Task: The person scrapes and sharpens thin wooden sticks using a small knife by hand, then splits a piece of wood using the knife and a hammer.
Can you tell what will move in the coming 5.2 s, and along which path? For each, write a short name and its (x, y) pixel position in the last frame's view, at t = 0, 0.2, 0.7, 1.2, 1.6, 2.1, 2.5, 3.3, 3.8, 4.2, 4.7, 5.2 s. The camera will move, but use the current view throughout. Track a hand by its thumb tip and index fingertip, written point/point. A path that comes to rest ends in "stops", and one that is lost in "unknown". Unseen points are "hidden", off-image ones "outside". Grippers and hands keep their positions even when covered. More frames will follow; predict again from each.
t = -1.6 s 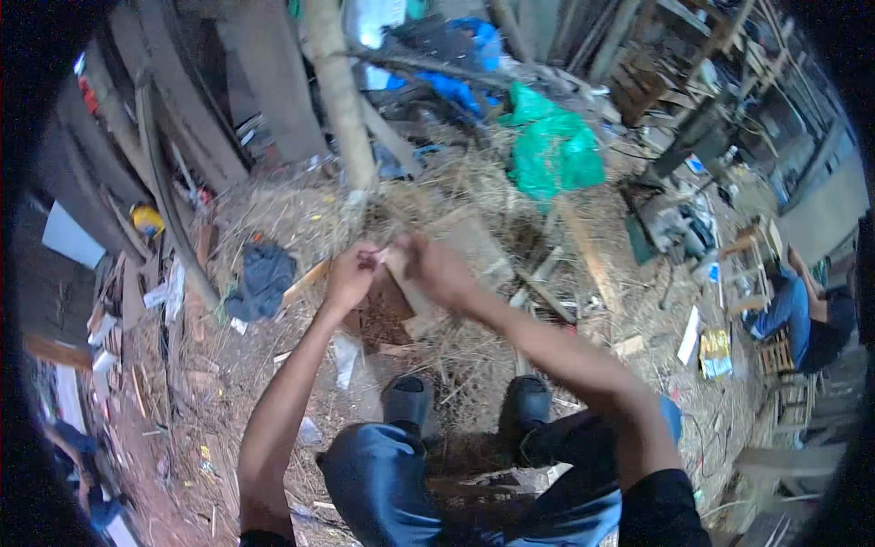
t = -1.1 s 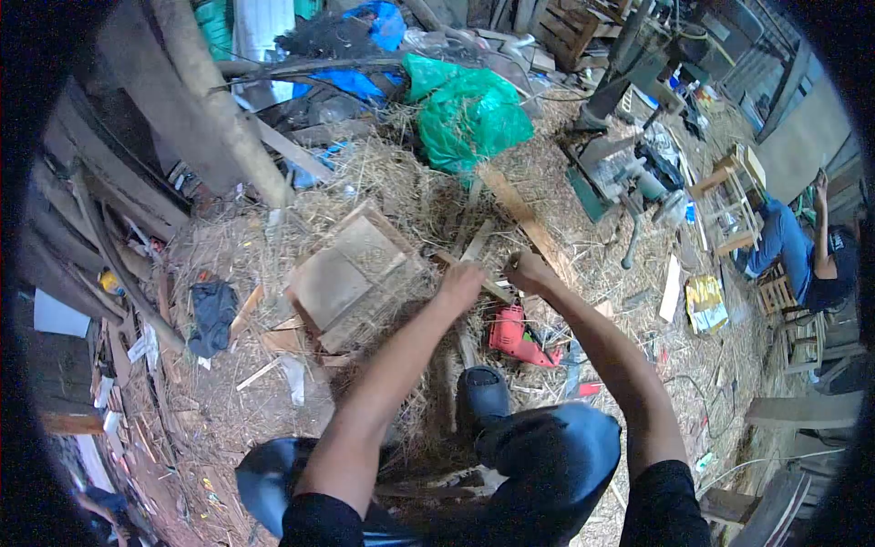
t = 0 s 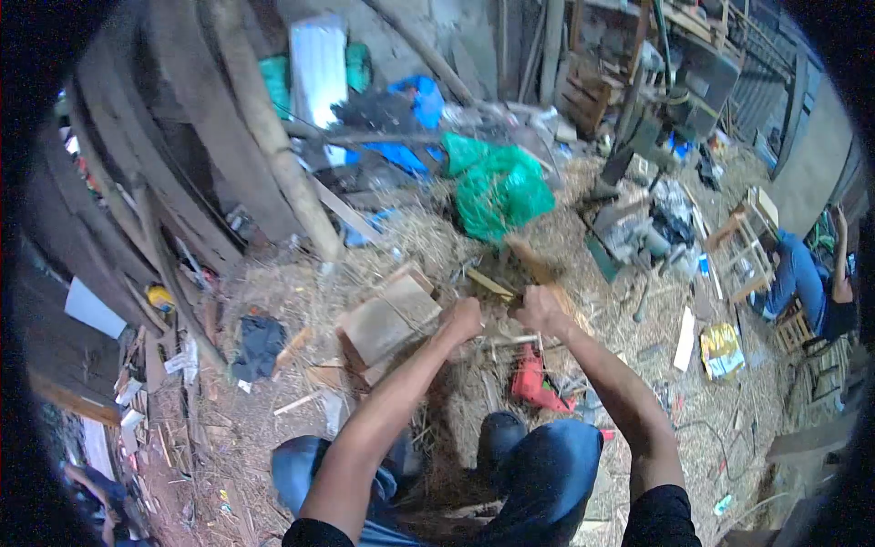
small knife with dark handle: hidden hidden (431, 368) (405, 316) (392, 306) (407, 302) (406, 339) (390, 303) (379, 286) (355, 264) (322, 257) (323, 263)
claw hammer with wooden handle: (498, 290) (459, 294) (410, 331) (404, 349) (404, 349) (404, 349) (404, 349) (404, 349) (404, 349) (404, 349) (407, 335) (416, 315)
flat wooden slat: (455, 308) (441, 305) (357, 296) (354, 285) (384, 277) (405, 273) (399, 292) (372, 297) (363, 289) (359, 300) (354, 286) (350, 289)
left hand: (476, 323)/(471, 318) (419, 298)/(416, 293) (321, 277)/(314, 262) (309, 266)/(309, 255) (336, 262)/(330, 244) (352, 309)/(361, 285) (362, 301)/(368, 282) (305, 260)/(305, 245) (335, 284)/(334, 267) (330, 273)/(327, 263) (323, 267)/(320, 250) (316, 272)/(319, 258)
right hand: (512, 309)/(524, 307) (466, 316)/(488, 305) (411, 354)/(434, 352) (390, 323)/(406, 315) (367, 290)/(365, 304) (384, 269)/(378, 276) (378, 278)/(374, 297) (358, 312)/(358, 299) (373, 275)/(375, 277) (351, 268)/(355, 262) (400, 326)/(417, 303) (396, 301)/(415, 308)

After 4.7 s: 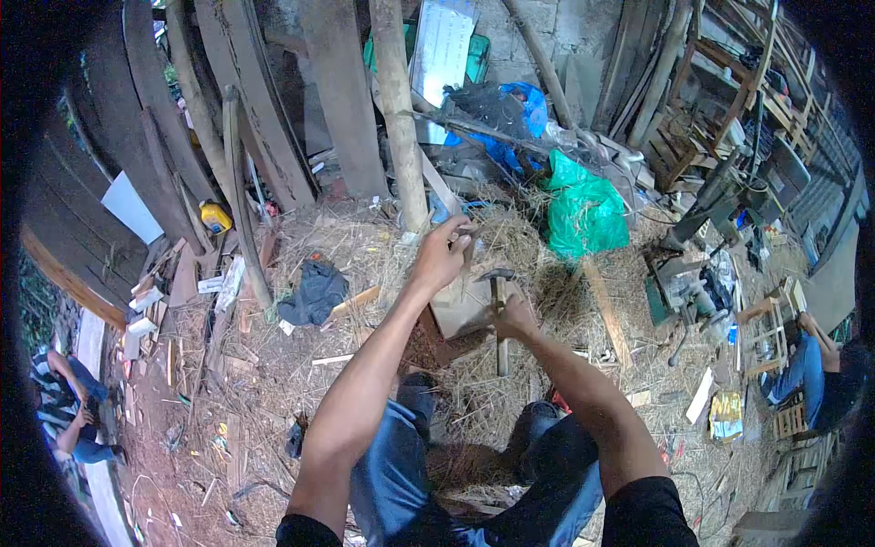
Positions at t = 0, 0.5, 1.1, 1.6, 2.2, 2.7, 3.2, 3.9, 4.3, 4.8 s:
small knife with dark handle: (468, 228) (476, 234) (489, 247) (486, 249) (460, 253) (463, 251) (465, 252) (467, 245) (465, 243) (455, 242)
claw hammer with wooden handle: (500, 321) (524, 305) (532, 267) (511, 275) (509, 270) (510, 269) (511, 270) (543, 268) (512, 248) (490, 245)
flat wooden slat: (466, 263) (465, 266) (474, 274) (469, 281) (469, 283) (470, 280) (469, 283) (468, 278) (464, 273) (458, 278)
left hand: (467, 238)/(466, 221) (468, 240)/(472, 228) (479, 249)/(488, 241) (478, 252)/(488, 242) (471, 252)/(472, 241) (471, 252)/(472, 242) (474, 252)/(474, 242) (471, 246)/(473, 241) (465, 245)/(467, 239) (465, 241)/(465, 238)
right hand: (490, 312)/(510, 295) (502, 288)/(513, 299) (506, 263)/(517, 255) (488, 258)/(489, 254) (482, 262)/(494, 253) (483, 263)/(494, 254) (484, 262)/(495, 255) (529, 259)/(529, 259) (513, 259)/(520, 264) (498, 260)/(508, 257)

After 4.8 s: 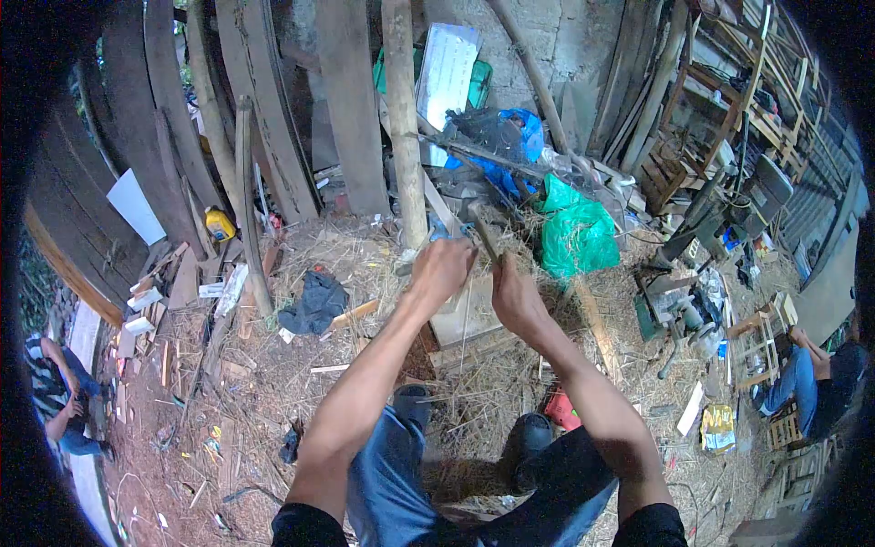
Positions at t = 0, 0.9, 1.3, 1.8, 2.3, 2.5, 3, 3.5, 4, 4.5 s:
small knife with dark handle: (458, 252) (452, 258) (450, 255) (476, 256) (468, 254) (467, 255) (470, 258) (468, 259) (472, 259) (470, 266)
claw hammer with wooden handle: (491, 252) (488, 257) (514, 264) (532, 271) (586, 194) (523, 261) (535, 259) (519, 260) stops
flat wooden slat: (459, 284) (462, 281) (469, 280) (492, 276) stops
left hand: (467, 251)/(467, 249) (456, 258)/(449, 256) (454, 263)/(440, 257) (478, 264)/(467, 255) (471, 263)/(461, 251) (473, 262)/(462, 252) (476, 265)/(463, 256) (476, 263)/(464, 257) (478, 266)/(467, 257) (476, 272)/(466, 267)
right hand: (496, 267)/(505, 266) (495, 274)/(504, 272) (515, 279)/(512, 279) (532, 286)/(537, 283) (569, 232)/(574, 225) (528, 278)/(536, 276) (537, 280)/(541, 279) (519, 283)/(526, 281) (526, 281)/(533, 281) (520, 285)/(526, 285)

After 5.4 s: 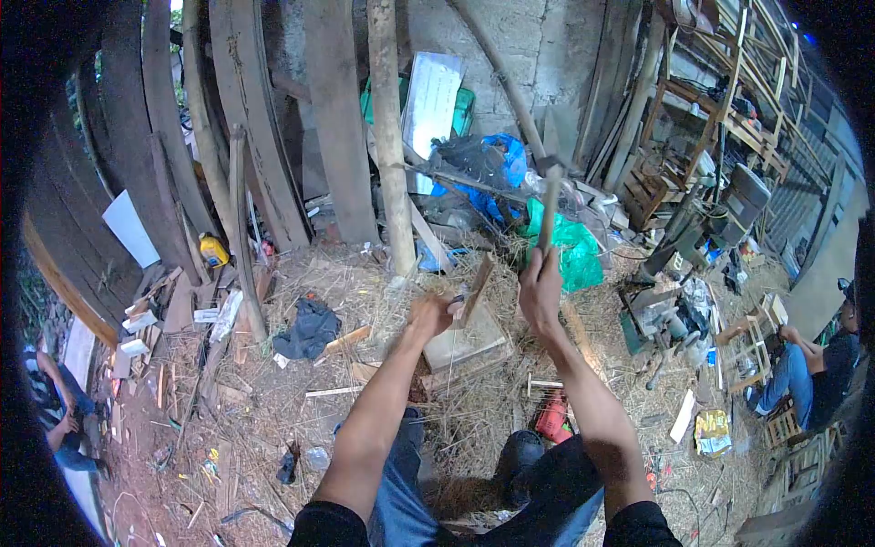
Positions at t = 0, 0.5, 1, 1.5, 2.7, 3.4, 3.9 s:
small knife with dark handle: (457, 299) (449, 306) (447, 310) (457, 304) (501, 316) (481, 329) (472, 331)
claw hammer with wooden handle: (548, 222) (489, 306) (489, 312) (525, 337) (486, 387) stops
flat wooden slat: (476, 291) (469, 291) (465, 292) (469, 278) (513, 308) (483, 283) (475, 286)
left hand: (457, 307)/(449, 306) (453, 313)/(441, 312) (450, 316)/(440, 313) (455, 311)/(446, 309) (476, 300)/(474, 295) (501, 280)/(490, 277) (490, 274)/(481, 282)
right hand: (530, 254)/(533, 254) (492, 321)/(498, 322) (491, 330)/(498, 329) (519, 358)/(524, 359) (500, 320)/(494, 326) (473, 337)/(474, 344) (465, 337)/(477, 329)

